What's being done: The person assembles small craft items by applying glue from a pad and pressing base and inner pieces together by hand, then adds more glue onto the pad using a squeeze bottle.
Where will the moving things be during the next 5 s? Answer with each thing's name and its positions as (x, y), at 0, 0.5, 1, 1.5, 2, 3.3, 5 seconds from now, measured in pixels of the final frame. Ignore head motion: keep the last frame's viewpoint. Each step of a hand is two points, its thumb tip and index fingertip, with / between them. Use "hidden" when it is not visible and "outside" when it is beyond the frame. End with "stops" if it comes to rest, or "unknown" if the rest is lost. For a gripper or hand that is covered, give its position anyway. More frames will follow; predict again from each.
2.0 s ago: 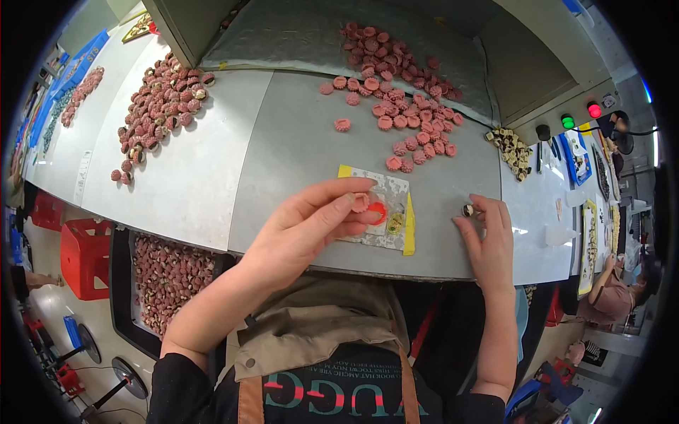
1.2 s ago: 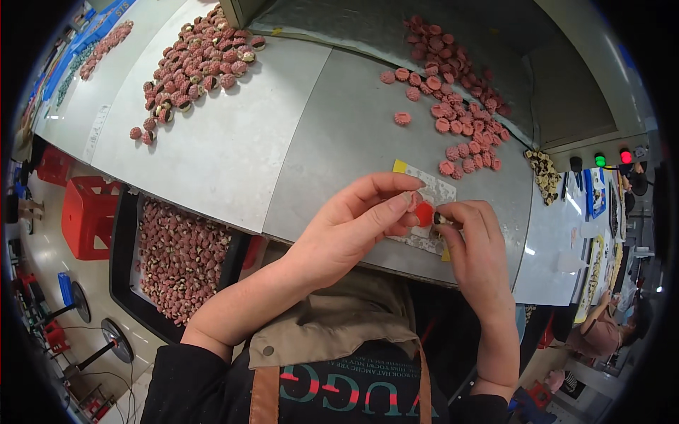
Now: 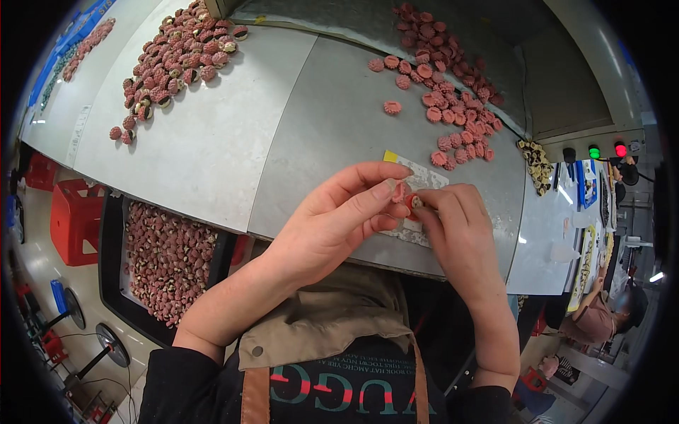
pink textured shell piece: (400, 192) (401, 196) (407, 199) (407, 213) (413, 226) hidden hidden
cream and dark inner piece: (417, 201) (416, 207) (428, 203) (416, 214) (418, 226) hidden hidden
pink textured shell piece: (392, 108) (392, 108) (392, 108) (392, 108) (392, 108) (392, 108) (405, 198)
cream and dark inner piece: hidden hidden hidden hidden hidden (519, 141) (414, 213)
left hand: (380, 185)/(402, 168) (380, 185)/(404, 171) (386, 189)/(405, 177) (397, 192)/(412, 201) (409, 209)/(415, 198) (362, 105)/(369, 79) (390, 190)/(406, 173)
right hand: (423, 217)/(428, 202) (426, 217)/(426, 201) (431, 216)/(432, 197) (420, 223)/(426, 207) (415, 234)/(433, 210) (520, 155)/(524, 144) (428, 216)/(424, 201)

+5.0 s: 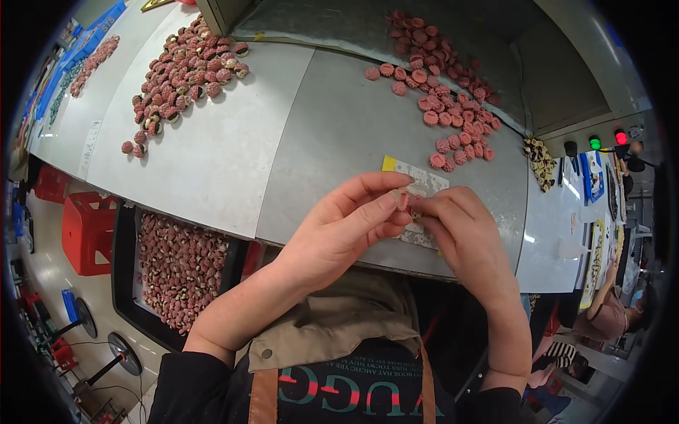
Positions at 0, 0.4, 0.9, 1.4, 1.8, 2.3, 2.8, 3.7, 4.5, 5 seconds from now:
pink textured shell piece: (403, 200) (408, 203) (426, 216) (428, 234) (424, 241) hidden hidden hidden hidden hidden
cream and dark inner piece: (416, 216) (434, 207) (443, 220) (433, 235) (428, 242) hidden hidden hidden hidden hidden
translucent glue squeeze bottle: (570, 249) (570, 249) (570, 249) (570, 249) (570, 249) (570, 249) (570, 249) (491, 231) (461, 226) (559, 231)
left hand: (389, 194)/(405, 177) (393, 200)/(407, 183) (410, 213)/(423, 201) (414, 232)/(423, 212) (421, 255)/(429, 213) (372, 180)/(375, 156) (261, 64)/(271, 44) (389, 74)/(396, 63) (390, 75)/(396, 63) (397, 74)/(405, 52)
right hand: (429, 218)/(425, 203) (443, 220)/(443, 205) (443, 232)/(448, 213) (427, 241)/(441, 220) (423, 252)/(432, 230) (434, 256)/(445, 240) (540, 288)/(545, 282) (481, 251)/(498, 221) (457, 251)/(475, 221) (548, 232)/(556, 222)

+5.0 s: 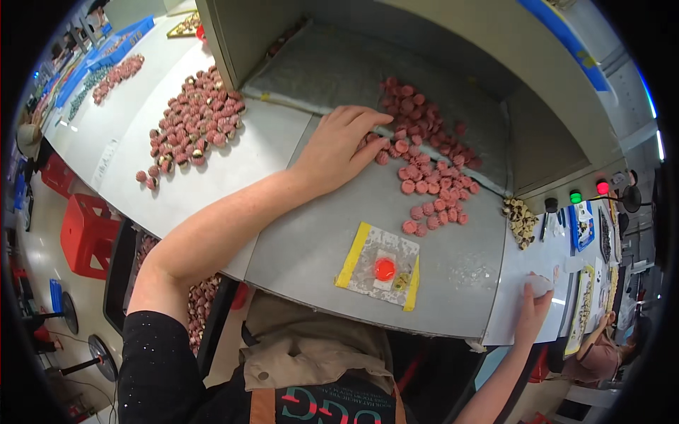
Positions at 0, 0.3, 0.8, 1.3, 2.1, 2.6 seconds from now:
pink textured shell piece: hidden hidden hidden (372, 136) (357, 251) (364, 256)
cream and dark inner piece: hidden hidden hidden hidden (458, 263) (400, 272)
left hand: (382, 142)/(392, 121) (414, 86)/(400, 66) (440, 117)/(430, 101) (368, 152)/(371, 134) (357, 254)/(371, 238) (349, 255)/(370, 239)
right hand: (527, 286)/(537, 276) (546, 297)/(558, 293) (513, 242)/(518, 228) (473, 253)/(473, 246) (467, 270)/(466, 257) (413, 280)/(413, 264)

